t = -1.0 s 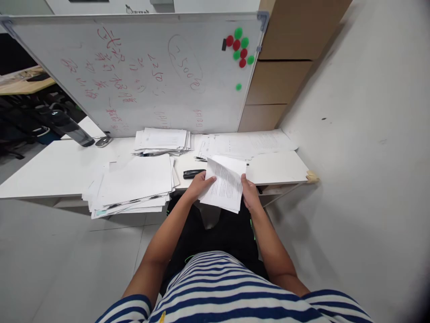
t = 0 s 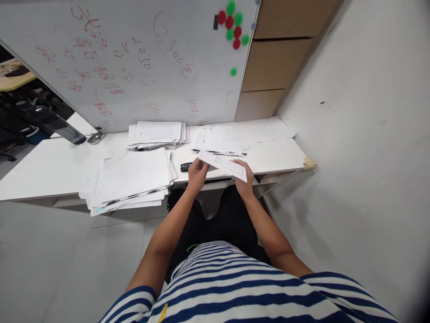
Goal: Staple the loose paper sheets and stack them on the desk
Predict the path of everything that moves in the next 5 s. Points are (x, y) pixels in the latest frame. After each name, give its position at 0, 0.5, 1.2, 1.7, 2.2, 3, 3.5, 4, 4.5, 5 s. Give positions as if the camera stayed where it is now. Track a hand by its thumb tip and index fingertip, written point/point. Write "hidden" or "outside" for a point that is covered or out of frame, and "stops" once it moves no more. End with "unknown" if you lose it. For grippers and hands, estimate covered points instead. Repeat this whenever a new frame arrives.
black stapler: (187, 167) (187, 167) (187, 167) (187, 167) (187, 167) (187, 167) (187, 167) (187, 167) (198, 161) (196, 162)
printed paper sheets: (222, 165) (219, 157) (223, 173) (234, 180) (235, 183) (234, 184) (235, 184) (238, 184) (233, 177) (218, 176)
left hand: (211, 157)/(210, 155) (209, 164)/(206, 163) (215, 173)/(212, 175) (224, 179)/(220, 185) (218, 177)/(212, 185) (217, 180)/(215, 186) (218, 181)/(215, 186) (203, 170)/(200, 176) (199, 165)/(195, 161) (200, 167)/(197, 163)
right hand: (234, 164)/(235, 158) (230, 167)/(230, 162) (235, 181)/(233, 177) (238, 189)/(239, 186) (243, 194)/(243, 190) (245, 192)/(246, 188) (245, 192)/(247, 188) (248, 194)/(249, 190) (247, 188)/(247, 183) (232, 180)/(233, 177)

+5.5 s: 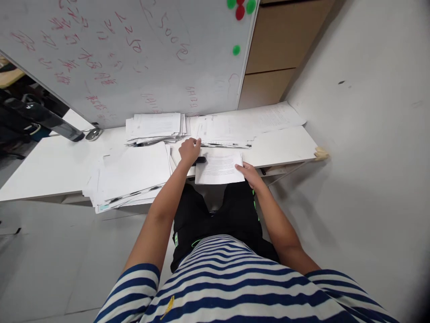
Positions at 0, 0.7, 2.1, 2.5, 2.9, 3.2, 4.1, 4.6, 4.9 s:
printed paper sheets: (220, 167) (223, 167) (239, 160) (208, 149) (158, 124) (153, 126) stops
left hand: (199, 140)/(197, 143) (209, 145)/(200, 143) (204, 163)/(198, 157) (198, 159)/(193, 161) (205, 163)/(198, 159) (203, 162)/(197, 158) (201, 159)/(195, 157) stops
right hand: (235, 165)/(233, 164) (236, 163)/(237, 163) (257, 158)/(259, 158) (224, 143)/(225, 143) (173, 122)/(176, 121) (205, 131)/(211, 122) (227, 135)/(227, 128) (220, 135)/(220, 136) (217, 134)/(216, 136)

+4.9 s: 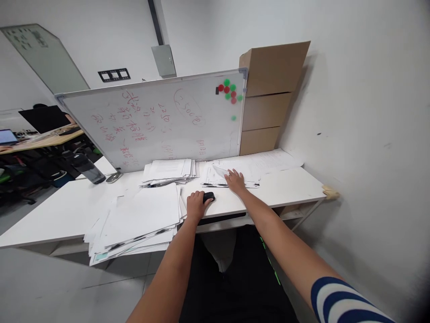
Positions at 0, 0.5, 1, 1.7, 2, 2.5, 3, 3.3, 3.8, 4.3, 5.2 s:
black stapler: (207, 196) (207, 197) (206, 197) (205, 198) (206, 195) (214, 177) (214, 177) (214, 177) (214, 177) (214, 177) (207, 186)
white paper sheets: (226, 173) (225, 172) (222, 173) (221, 175) (226, 175) (231, 171) (227, 168) (223, 171) (234, 176) (229, 185) (246, 206)
left hand: (210, 199)/(204, 196) (210, 198)/(203, 196) (209, 198)/(203, 195) (208, 197)/(202, 195) (207, 197)/(201, 194) (215, 184)/(201, 168) (219, 168)/(215, 169) (222, 175)/(220, 177) (227, 182)/(225, 182) (226, 188)/(222, 186) (206, 200)/(200, 193)
right hand: (225, 175)/(224, 178) (225, 176)/(224, 178) (228, 174)/(226, 173) (233, 161)/(244, 170) (239, 162)/(246, 172) (243, 166)/(238, 169) (241, 174)/(239, 175) (238, 178)/(237, 179) (240, 184)/(241, 182) (238, 191)/(238, 184) (262, 215)/(261, 214)

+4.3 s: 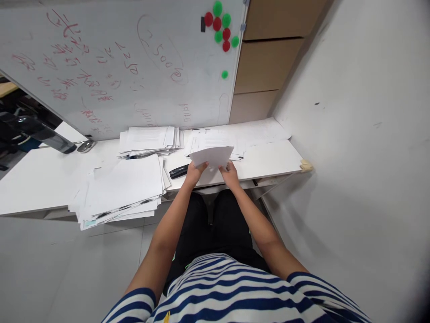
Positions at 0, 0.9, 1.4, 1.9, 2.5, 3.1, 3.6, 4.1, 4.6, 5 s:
white paper sheets: (212, 161) (226, 180) (215, 185) (211, 187) (210, 189) (222, 182) (229, 183) (182, 156) (150, 140) (150, 140)
left hand: (209, 163)/(206, 160) (189, 173)/(183, 167) (189, 177)/(186, 171) (190, 166)/(188, 165) (196, 162)/(194, 165) (182, 165)/(185, 169) (181, 167)/(185, 171) stops
right hand: (220, 166)/(222, 159) (240, 188)/(240, 186) (231, 190)/(230, 187) (227, 190)/(226, 187) (225, 195)/(224, 191) (239, 186)/(239, 184) (246, 188)/(246, 186) (199, 155)/(200, 156) (173, 144)/(180, 132) (212, 153)/(219, 146)

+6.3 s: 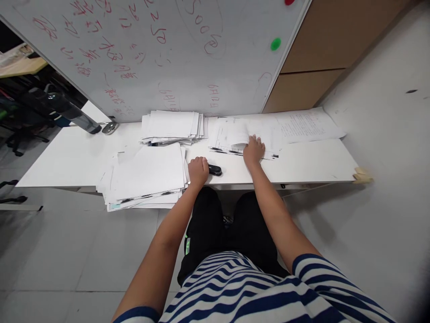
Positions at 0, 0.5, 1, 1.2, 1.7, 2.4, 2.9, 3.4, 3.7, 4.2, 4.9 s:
white paper sheets: (242, 137) (264, 148) (251, 198) (248, 191) (256, 158) (253, 158) (240, 166) (248, 175) (256, 179) (256, 194) (237, 190)
left hand: (204, 159)/(207, 163) (206, 160)/(206, 154) (238, 190)/(240, 187) (237, 190)/(234, 186) (235, 172)/(231, 164) (235, 165)/(233, 167) (235, 175)/(233, 175) (242, 179)/(237, 175) (249, 189)/(244, 185) (210, 169)/(211, 160) (212, 172)/(213, 163)
right hand: (249, 146)/(250, 137) (268, 157)/(262, 152) (260, 190)/(255, 186) (280, 190)/(255, 184) (265, 179)/(263, 171) (251, 172)/(247, 168) (252, 179)/(248, 174) (264, 190)/(273, 181) (255, 196)/(253, 190) (269, 205)/(268, 199) (252, 196)/(249, 193)

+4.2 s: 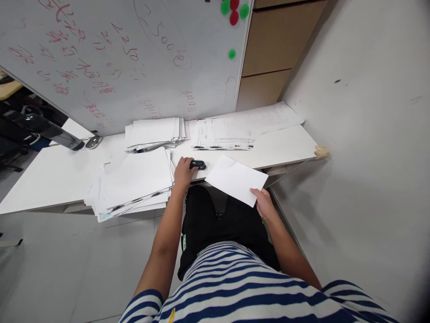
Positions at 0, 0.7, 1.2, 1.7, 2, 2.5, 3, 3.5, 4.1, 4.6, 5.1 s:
white paper sheets: (236, 180) (219, 179) (219, 181) (222, 181) (222, 181) (246, 171) (202, 150) (156, 129) stops
white paper sheets: hidden hidden hidden hidden hidden hidden hidden hidden (224, 130) (226, 131) (231, 121)
left hand: (195, 166)/(194, 158) (197, 169)/(196, 160) (204, 149)/(205, 149) (206, 154)/(207, 152) (191, 153)/(196, 155) (192, 157)/(196, 165) unknown
right hand: (249, 188)/(249, 184) (234, 183)/(232, 181) (235, 184)/(233, 184) (235, 184)/(232, 183) (239, 183)/(236, 185) (268, 175)/(265, 178) (222, 147)/(223, 152) (186, 132)/(191, 127) (222, 137)/(228, 131) (231, 136)/(229, 133) (237, 123)/(239, 131)

